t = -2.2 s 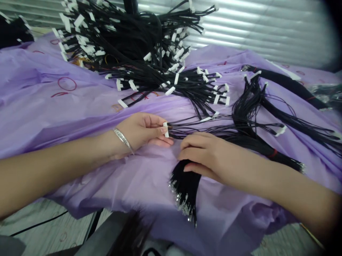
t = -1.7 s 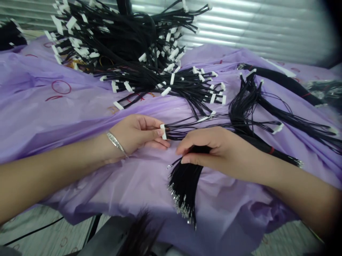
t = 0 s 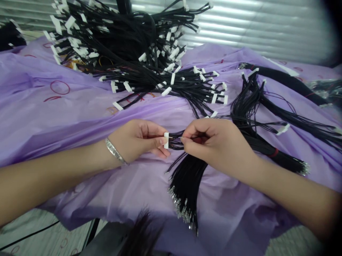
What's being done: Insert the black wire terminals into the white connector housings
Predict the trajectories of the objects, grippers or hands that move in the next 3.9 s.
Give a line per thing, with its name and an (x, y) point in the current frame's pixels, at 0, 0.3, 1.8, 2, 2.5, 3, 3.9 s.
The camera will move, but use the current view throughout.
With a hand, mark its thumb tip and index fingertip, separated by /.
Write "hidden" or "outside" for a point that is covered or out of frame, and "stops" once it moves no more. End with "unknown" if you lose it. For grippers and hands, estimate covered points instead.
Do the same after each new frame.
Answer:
black wire harness with white connectors: (176, 141) (176, 140) (176, 138) (176, 138) (174, 142) (182, 132) (225, 135)
left hand: (171, 144)/(176, 146) (170, 143)/(175, 144) (172, 139)/(172, 139) (170, 140)/(172, 140) (169, 143)/(173, 144) (171, 142)/(177, 137) (169, 141)/(172, 139)
right hand: (188, 141)/(188, 148) (187, 141)/(188, 148) (185, 138)/(186, 142) (185, 140)/(188, 145) (180, 139)/(182, 146) (193, 130)/(190, 127) (183, 165)/(184, 169)

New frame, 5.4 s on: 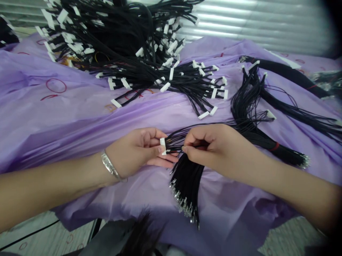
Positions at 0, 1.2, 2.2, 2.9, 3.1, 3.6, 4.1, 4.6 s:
black wire harness with white connectors: (206, 123) (184, 130) (208, 123) (206, 123) (177, 138) (178, 137) (177, 138) (208, 122)
left hand: (169, 149)/(169, 142) (169, 139)/(173, 135) (170, 144)/(174, 139) (173, 148)/(175, 142) (172, 147)/(175, 141) (173, 147)/(174, 140) (172, 148)/(177, 142) (172, 150)/(178, 145)
right hand: (189, 150)/(192, 157) (193, 142)/(189, 143) (187, 151)/(185, 159) (187, 148)/(190, 155) (186, 144)/(186, 151) (186, 141)/(187, 150) (187, 143)/(188, 152) (182, 144)/(183, 152)

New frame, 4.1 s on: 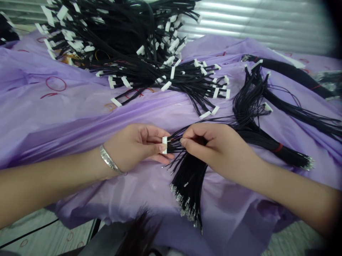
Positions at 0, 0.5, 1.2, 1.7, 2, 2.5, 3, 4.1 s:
black wire harness with white connectors: (178, 139) (209, 122) (210, 124) (212, 121) (213, 122) (214, 122) (211, 124) (214, 124)
left hand: (173, 148)/(177, 142) (173, 151)/(179, 145) (167, 139)/(171, 135) (173, 147)/(178, 142) (174, 147)/(180, 142) (173, 148)/(179, 145) (168, 136)/(170, 132) (172, 146)/(176, 140)
right hand: (188, 143)/(189, 153) (183, 144)/(184, 152) (185, 162)/(187, 165) (186, 146)/(187, 151) (184, 145)/(185, 151) (182, 144)/(182, 150) (181, 158)/(181, 162) (178, 141)/(179, 143)

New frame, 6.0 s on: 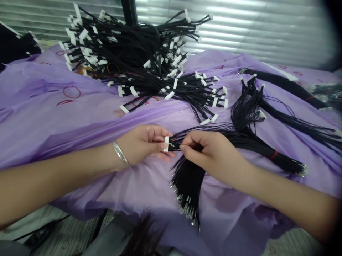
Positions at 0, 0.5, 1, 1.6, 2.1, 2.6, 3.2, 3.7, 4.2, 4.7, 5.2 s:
black wire harness with white connectors: (211, 128) (213, 128) (211, 129) (218, 128) (217, 127) (218, 127) (214, 127) (212, 129) (211, 128) (215, 130) (219, 133)
left hand: (174, 147)/(175, 141) (173, 148)/(176, 142) (173, 148)/(177, 141) (174, 145)/(179, 141) (169, 141)/(176, 135) (171, 141)/(177, 138) (171, 141)/(176, 138) (171, 141)/(176, 139) (171, 141)/(177, 139) (172, 142)/(178, 140) (185, 170)/(204, 144)
right hand: (185, 149)/(186, 155) (183, 149)/(184, 155) (181, 149)/(183, 156) (181, 148)/(180, 149) (184, 154)/(184, 158) (184, 145)/(187, 148) (184, 144)/(188, 150) (185, 144)/(187, 149) (185, 145)/(187, 150) (177, 148)/(179, 152) (238, 129)/(232, 132)

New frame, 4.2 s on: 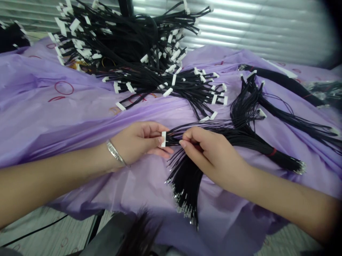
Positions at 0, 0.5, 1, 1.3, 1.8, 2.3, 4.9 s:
black wire harness with white connectors: (211, 127) (215, 128) (218, 131) (264, 80) hidden hidden hidden
left hand: (169, 140)/(175, 138) (170, 141)/(176, 138) (183, 170)/(204, 143) (187, 201)/(194, 165) (187, 205)/(196, 166) (182, 207)/(195, 169) (174, 128)/(167, 130)
right hand: (184, 143)/(186, 149) (176, 147)/(177, 151) (238, 127)/(232, 130) (310, 82)/(292, 77) (299, 94)/(287, 95) (249, 96)/(253, 101) unknown

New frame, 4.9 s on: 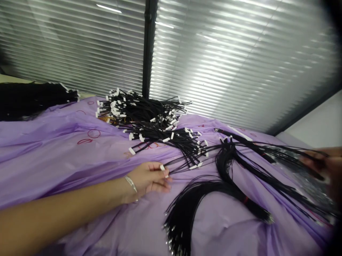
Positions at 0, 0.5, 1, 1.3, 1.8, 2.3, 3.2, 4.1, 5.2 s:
black wire harness with white connectors: (230, 144) (202, 170) (202, 173) (204, 175) (211, 174) (212, 175) (207, 174) (203, 174) (212, 174)
left hand: (173, 173)/(168, 174) (167, 168)/(170, 169) (168, 172)/(166, 169) (169, 177)/(171, 175) (173, 186)/(174, 185) (173, 186)/(177, 186) (175, 191)/(178, 195) (171, 177)/(170, 179) (172, 185)/(175, 185)

